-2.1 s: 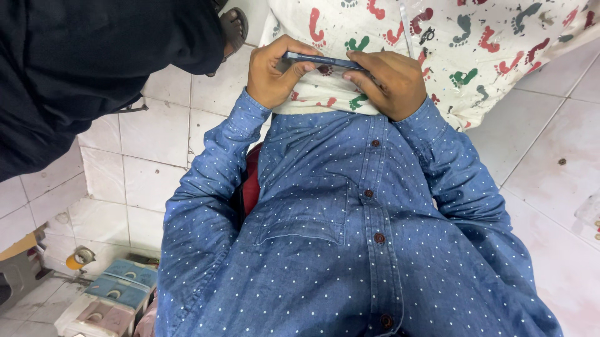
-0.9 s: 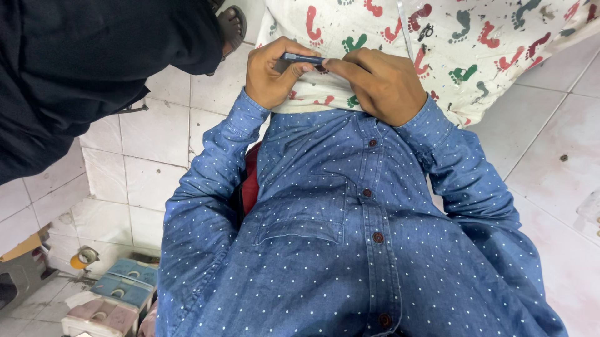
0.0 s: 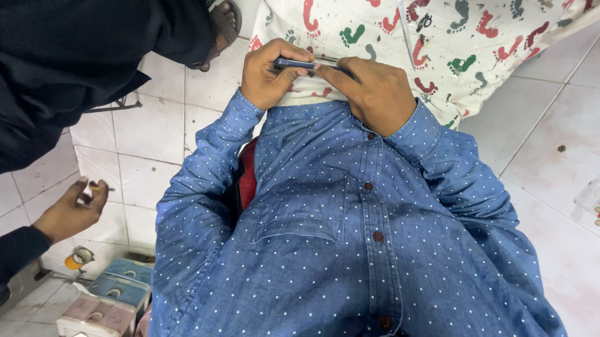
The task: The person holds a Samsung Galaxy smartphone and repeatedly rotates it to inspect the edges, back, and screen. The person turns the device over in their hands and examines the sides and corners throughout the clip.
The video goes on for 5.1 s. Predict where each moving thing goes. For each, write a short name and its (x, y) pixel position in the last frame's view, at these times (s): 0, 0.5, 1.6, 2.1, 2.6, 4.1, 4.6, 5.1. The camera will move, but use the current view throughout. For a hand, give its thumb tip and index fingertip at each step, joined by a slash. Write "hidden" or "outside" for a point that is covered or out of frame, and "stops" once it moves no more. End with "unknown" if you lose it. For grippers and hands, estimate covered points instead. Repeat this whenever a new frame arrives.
dark blue Samsung Galaxy smartphone: (315, 66) (317, 62) (320, 53) (320, 53) (320, 53) (404, 37) (408, 48) (396, 36)
left hand: (306, 68)/(303, 59) (304, 62)/(304, 55) (313, 53)/(305, 43) (314, 54)/(305, 44) (314, 53)/(306, 45) (372, 21)/outside (373, 31)/(388, 16) (376, 23)/outside
right hand: (344, 87)/(319, 67) (347, 83)/(322, 65) (339, 57)/(313, 40) (341, 58)/(313, 39) (342, 59)/(314, 40) (424, 67)/(432, 28) (439, 87)/(443, 45) (423, 92)/(440, 51)

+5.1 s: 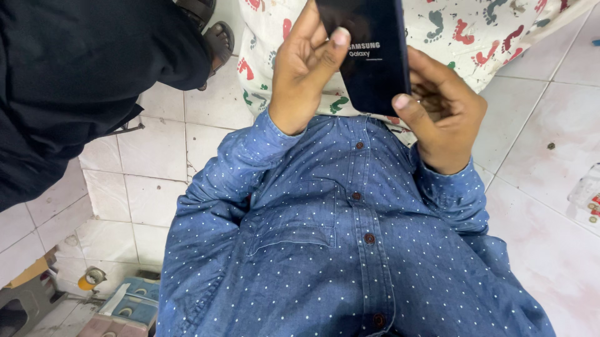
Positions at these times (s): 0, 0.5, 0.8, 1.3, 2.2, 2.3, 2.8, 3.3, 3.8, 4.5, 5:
dark blue Samsung Galaxy smartphone: (367, 47) (354, 51) (354, 50) (355, 51) (414, 59) (419, 61) (420, 58) (410, 52) (407, 60) (400, 65) (402, 63)
left hand: (345, 37)/(347, 1) (335, 49)/(336, 4) (335, 42)/outside (333, 49)/(331, 23) (370, 35)/(395, 36) (375, 33)/(401, 34) (379, 32)/(406, 28) (378, 31)/(387, 31) (378, 50)/(381, 23) (394, 89)/(376, 26) (397, 86)/(381, 29)
right hand: (398, 97)/(410, 58) (372, 125)/(395, 85) (375, 124)/(399, 86) (377, 122)/(406, 85) (374, 138)/(443, 42) (377, 142)/(449, 45) (381, 135)/(447, 47) (391, 136)/(443, 60) (405, 142)/(444, 80) (423, 102)/(460, 68) (420, 99)/(451, 81)

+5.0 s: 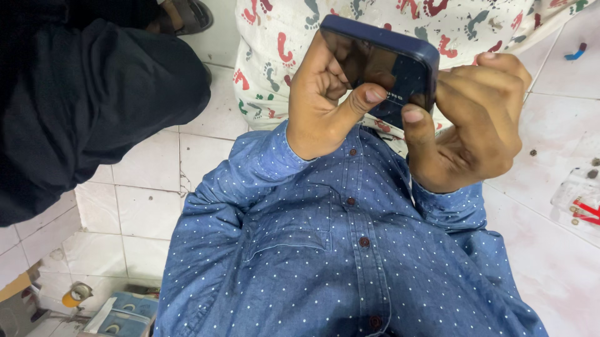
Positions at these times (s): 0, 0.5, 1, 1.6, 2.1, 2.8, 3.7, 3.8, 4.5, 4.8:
dark blue Samsung Galaxy smartphone: (384, 71) (380, 61) (404, 66) (405, 57) (400, 51) (388, 55) (407, 56) (405, 54) (397, 43) (399, 48)
left hand: (381, 92)/(365, 40) (352, 46)/(373, 21) (363, 46)/(401, 46) (364, 42)/(396, 35) (362, 39)/(393, 36) (379, 157)/outside (406, 157)/outside (405, 155)/outside (367, 34)/(392, 13) (361, 37)/(388, 32)
right hand: (402, 103)/(429, 87) (358, 166)/(420, 73) (378, 173)/(436, 65) (408, 159)/(442, 57) (395, 150)/(441, 57) (421, 105)/(440, 34) (414, 130)/(385, 82) (412, 129)/(387, 76) (408, 135)/(525, 52) (398, 137)/(509, 73)

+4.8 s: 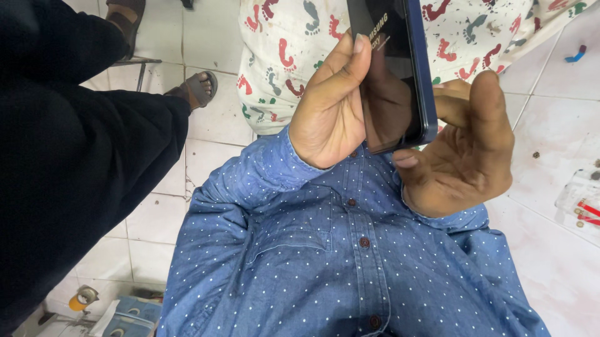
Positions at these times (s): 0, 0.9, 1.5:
dark blue Samsung Galaxy smartphone: (392, 56) (397, 55) (431, 77)
left hand: (356, 46)/(381, 41) (361, 51)/(401, 36) (389, 77)/(430, 81)
right hand: (393, 141)/(496, 79) (405, 142)/(496, 85) (422, 201)/(507, 148)

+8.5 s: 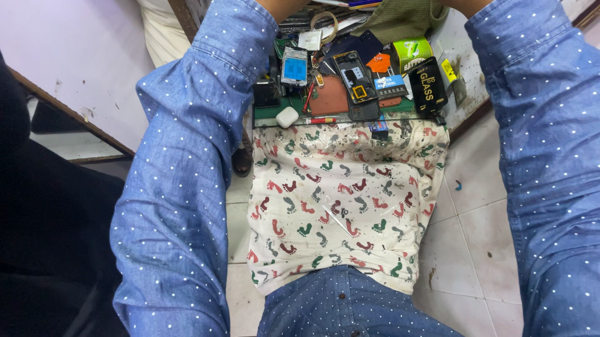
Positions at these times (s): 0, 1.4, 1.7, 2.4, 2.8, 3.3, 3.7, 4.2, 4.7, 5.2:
dark blue Samsung Galaxy smartphone: hidden hidden (432, 148) (428, 305) outside (330, 329) (322, 321) stops

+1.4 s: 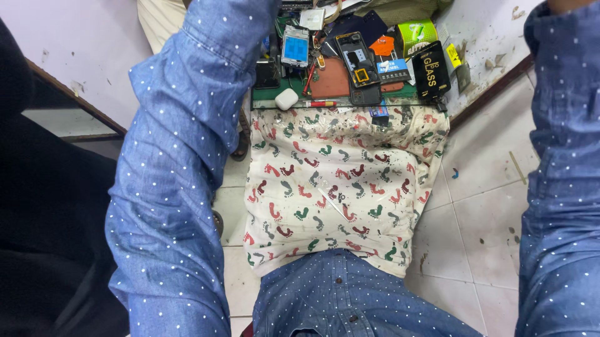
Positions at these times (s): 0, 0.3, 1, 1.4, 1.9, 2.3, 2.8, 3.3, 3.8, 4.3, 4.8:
dark blue Samsung Galaxy smartphone: hidden (426, 101) (416, 266) (353, 308) (322, 299) (316, 293) stops

